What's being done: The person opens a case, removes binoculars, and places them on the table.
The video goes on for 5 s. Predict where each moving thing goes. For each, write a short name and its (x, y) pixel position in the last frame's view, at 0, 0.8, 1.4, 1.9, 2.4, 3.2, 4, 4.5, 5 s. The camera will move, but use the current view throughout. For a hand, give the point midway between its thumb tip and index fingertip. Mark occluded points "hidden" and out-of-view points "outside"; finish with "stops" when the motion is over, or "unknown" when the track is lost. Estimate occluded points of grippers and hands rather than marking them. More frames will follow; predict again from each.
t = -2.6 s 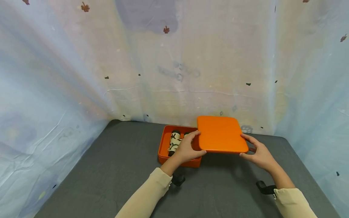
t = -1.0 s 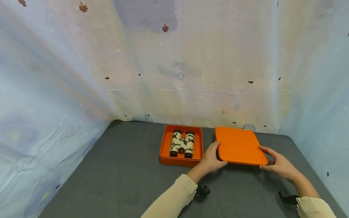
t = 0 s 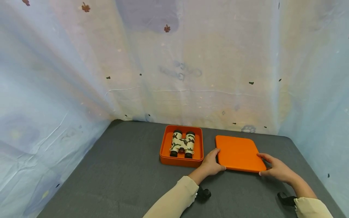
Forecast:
left hand: (222, 159) (221, 160) (226, 160) (225, 156) (212, 147) (187, 138) (184, 140) (184, 144) (184, 146)
right hand: (255, 165) (254, 167) (249, 156) (234, 152) (222, 149) (211, 146) (202, 148) (201, 149) (200, 150)

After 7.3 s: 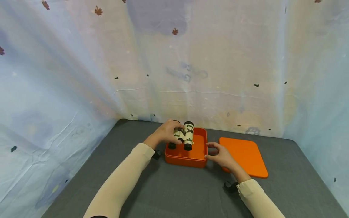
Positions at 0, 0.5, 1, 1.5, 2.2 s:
camouflage binoculars: (181, 134) (178, 134) (174, 134) (166, 135) (154, 138)
left hand: (182, 136) (179, 136) (174, 136) (166, 137) (153, 139)

